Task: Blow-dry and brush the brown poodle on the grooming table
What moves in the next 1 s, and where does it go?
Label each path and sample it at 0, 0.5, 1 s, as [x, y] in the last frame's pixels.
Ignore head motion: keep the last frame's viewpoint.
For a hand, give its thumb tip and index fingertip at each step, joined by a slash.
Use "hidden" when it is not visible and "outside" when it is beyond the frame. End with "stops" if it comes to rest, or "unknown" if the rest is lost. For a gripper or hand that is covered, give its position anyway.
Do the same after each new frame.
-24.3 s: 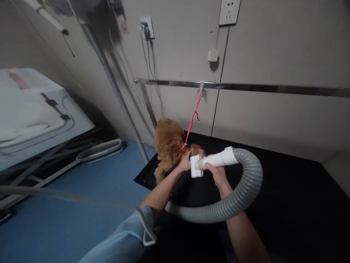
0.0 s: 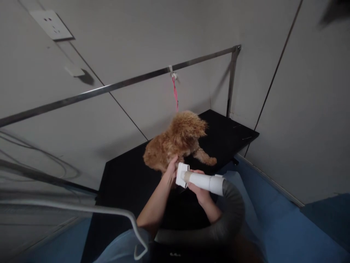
white dryer nozzle with brush and grey hose: [203, 182] [214, 179] [218, 182]
right hand: [188, 180]/[194, 172] [202, 177]/[204, 171] [206, 180]/[208, 175]

